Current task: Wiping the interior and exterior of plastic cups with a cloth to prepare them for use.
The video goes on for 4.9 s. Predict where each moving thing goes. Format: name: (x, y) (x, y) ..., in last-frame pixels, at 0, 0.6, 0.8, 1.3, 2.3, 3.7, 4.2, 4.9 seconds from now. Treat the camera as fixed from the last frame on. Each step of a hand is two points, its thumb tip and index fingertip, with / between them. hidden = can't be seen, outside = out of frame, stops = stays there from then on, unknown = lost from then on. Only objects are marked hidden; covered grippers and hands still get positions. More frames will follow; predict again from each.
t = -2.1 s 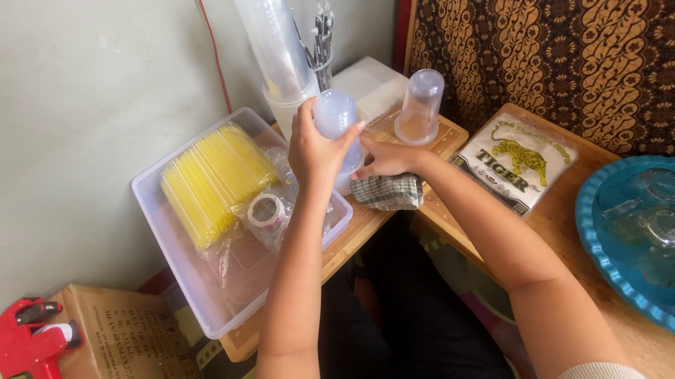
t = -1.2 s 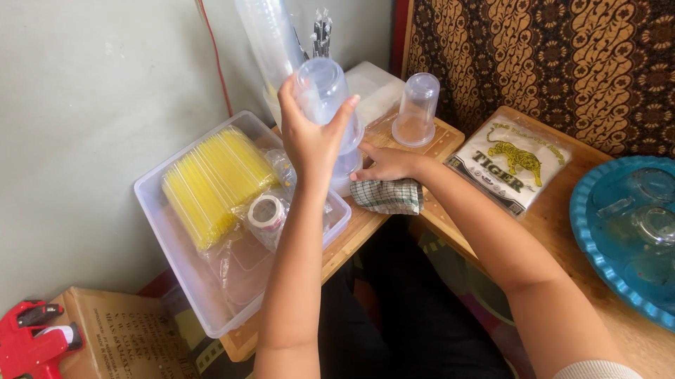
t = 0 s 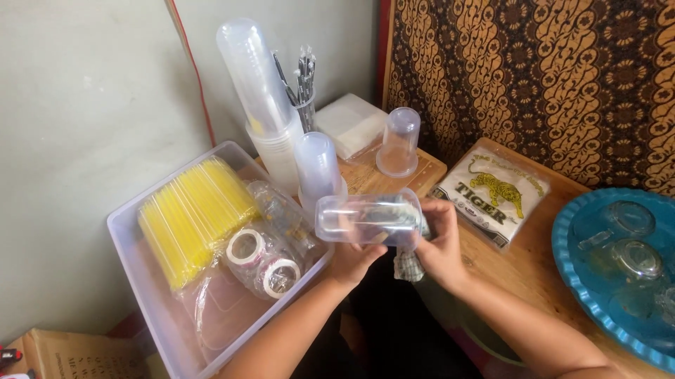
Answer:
clear plastic cup: (369, 220) (373, 234) (376, 235) (376, 230) (386, 233) (389, 238) (391, 242) (388, 246)
green and white checkered cloth: (401, 234) (366, 249) (366, 239) (377, 250) (377, 238) (374, 240) (372, 236) (369, 234)
left hand: (399, 254)/(357, 200) (380, 252)/(367, 216) (388, 257)/(362, 209) (390, 265)/(395, 224) (393, 272)/(376, 214) (404, 269)/(374, 222) (403, 262)/(385, 214) (400, 262)/(396, 226)
right hand: (402, 230)/(415, 208) (379, 284)/(368, 237) (379, 263)/(374, 239) (383, 269)/(374, 236) (384, 266)/(381, 224) (391, 256)/(388, 213) (393, 257)/(390, 223) (379, 257)/(378, 213)

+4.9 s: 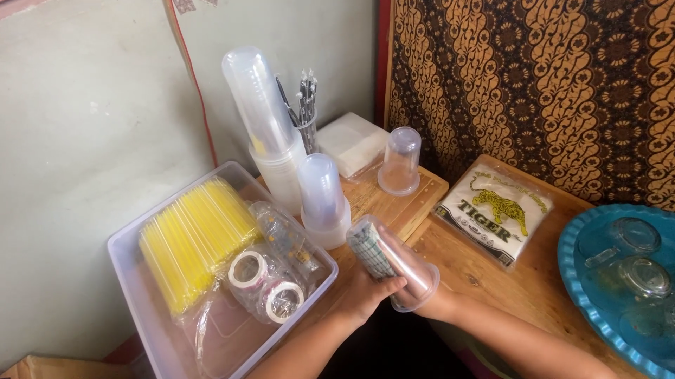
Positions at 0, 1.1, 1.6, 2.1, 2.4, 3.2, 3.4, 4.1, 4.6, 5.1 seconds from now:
clear plastic cup: (392, 264) (395, 274) (390, 268) (351, 251) (372, 252) (364, 238) (371, 248) (375, 238) stops
green and white checkered cloth: (372, 252) (382, 266) (370, 254) (362, 290) (383, 287) (396, 284) (384, 294) (400, 279) (379, 277) (384, 290)
left hand: (405, 281)/(399, 243) (383, 272)/(404, 249) (388, 268)/(386, 240) (345, 252)/(330, 219) (371, 272)/(344, 224) (377, 280)/(354, 215) (387, 289)/(364, 227) (397, 284)/(380, 235) (383, 283)/(373, 229) (387, 284)/(370, 245)
right hand: (383, 276)/(381, 231) (397, 278)/(390, 243) (380, 276)/(385, 244) (370, 329)/(377, 278) (377, 312)/(381, 250) (394, 292)/(383, 266) (373, 318)/(368, 256) (390, 287)/(379, 252) (376, 294)/(377, 251) (380, 310)/(371, 264)

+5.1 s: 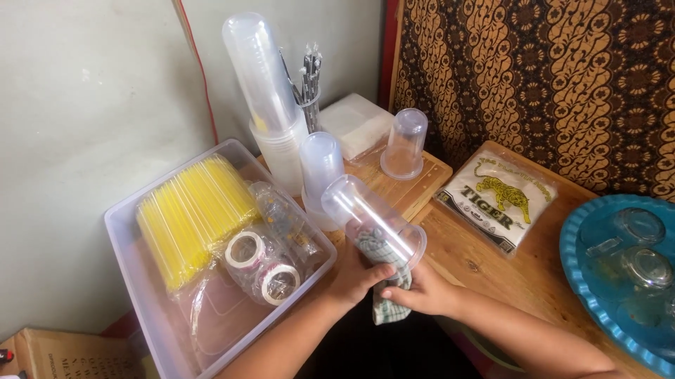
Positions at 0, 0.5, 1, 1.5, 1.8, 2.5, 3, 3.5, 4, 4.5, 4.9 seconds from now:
clear plastic cup: (374, 221) (372, 209) (374, 219) (370, 215) (366, 222) (363, 225) (364, 213) (375, 232) (373, 230) (375, 224) (367, 232)
green and white checkered cloth: (387, 274) (402, 271) (381, 265) (387, 269) (377, 255) (420, 255) (395, 254) (417, 231) (411, 232) (410, 242) (401, 237)
left hand: (391, 268)/(374, 229) (388, 264)/(370, 210) (403, 270)/(373, 217) (396, 264)/(369, 209) (397, 263)/(356, 214) (402, 266)/(355, 213) (394, 269)/(363, 220) (394, 270)/(367, 205) (381, 257)/(361, 207) (369, 242)/(360, 205) (369, 241)/(360, 208)
right hand: (383, 294)/(375, 247) (411, 250)/(388, 224) (381, 278)/(373, 234) (387, 272)/(384, 239) (381, 269)/(369, 239) (422, 255)/(395, 229) (399, 290)/(386, 278) (415, 264)/(419, 221) (403, 258)/(408, 222) (413, 267)/(405, 248) (394, 262)/(394, 229)

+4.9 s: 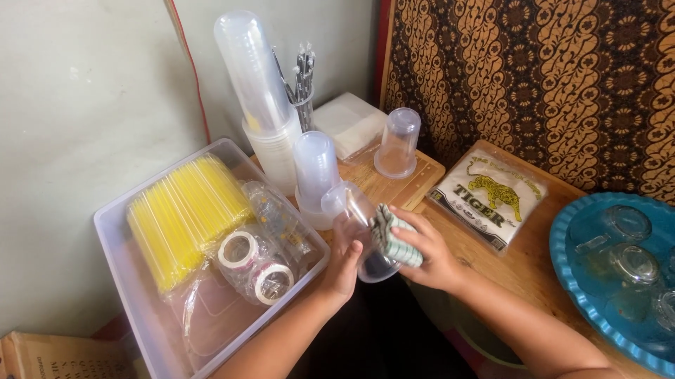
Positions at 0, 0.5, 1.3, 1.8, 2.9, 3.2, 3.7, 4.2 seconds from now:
clear plastic cup: (362, 232) (366, 226) (363, 227) (369, 240) (379, 252) (379, 253) (394, 271) (385, 259)
green and white checkered cloth: (395, 237) (398, 252) (393, 252) (397, 243) (404, 222) (395, 242) (405, 219) (408, 240)
left hand: (363, 240)/(355, 208) (373, 249)/(364, 210) (369, 237)/(355, 207) (362, 245)/(364, 211) (378, 249)/(372, 221) (378, 253)/(371, 225) (396, 282)/(389, 234) (404, 286)/(381, 229)
right hand: (388, 262)/(388, 228) (408, 277)/(391, 262) (392, 275)/(382, 262) (400, 246)/(394, 213) (406, 241)/(402, 212) (393, 271)/(389, 253) (424, 240)/(415, 212) (411, 277)/(393, 258)

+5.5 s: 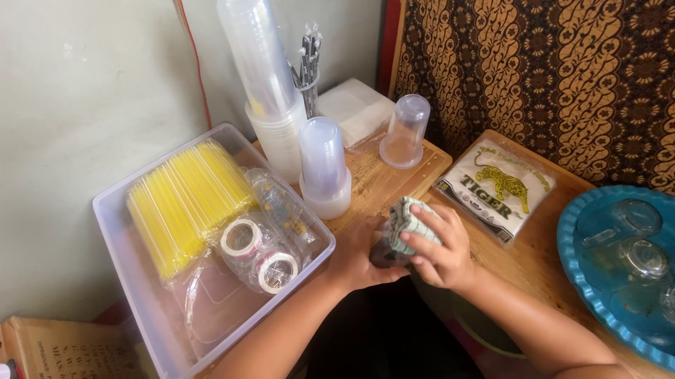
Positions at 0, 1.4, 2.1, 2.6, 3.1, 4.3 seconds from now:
clear plastic cup: (392, 244) (390, 277) (397, 279) (387, 251) (389, 245) (381, 237)
green and white checkered cloth: (412, 226) (414, 245) (424, 225) (396, 238) (413, 225) (407, 230)
left hand: (411, 275)/(388, 217) (405, 292)/(408, 254) (391, 273)/(422, 258) (386, 234)/(412, 222) (379, 238)/(378, 206) (380, 236)/(373, 206)
right hand: (417, 262)/(401, 237) (415, 263)/(392, 244) (442, 238)/(427, 212) (396, 277)/(385, 256) (423, 221)/(420, 191) (395, 258)/(403, 235)

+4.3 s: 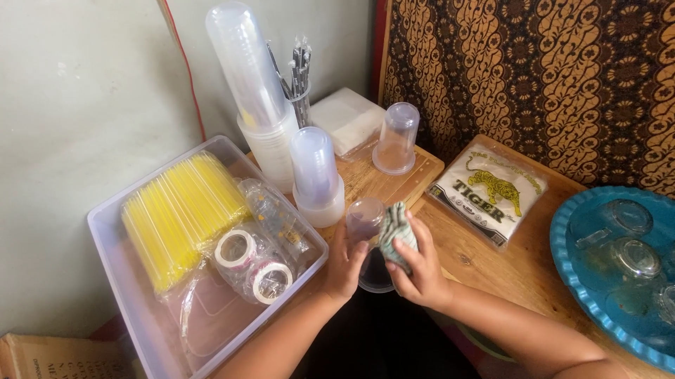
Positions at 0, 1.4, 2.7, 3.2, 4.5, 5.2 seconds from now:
clear plastic cup: (372, 243) (395, 277) (366, 255) (361, 236) (387, 173) (403, 100)
green and white checkered cloth: (398, 236) (383, 229) (399, 258) (386, 266) (393, 207) (385, 230)
left hand: (371, 242)/(364, 213) (408, 294)/(384, 239) (401, 275)/(344, 222) (373, 262)/(339, 207) (428, 200)/(367, 163) (430, 128)/(379, 97)
right hand: (388, 264)/(393, 240) (391, 226)/(376, 210) (413, 236)/(380, 227) (377, 276)/(366, 253) (393, 230)/(390, 212) (385, 244)/(373, 221)

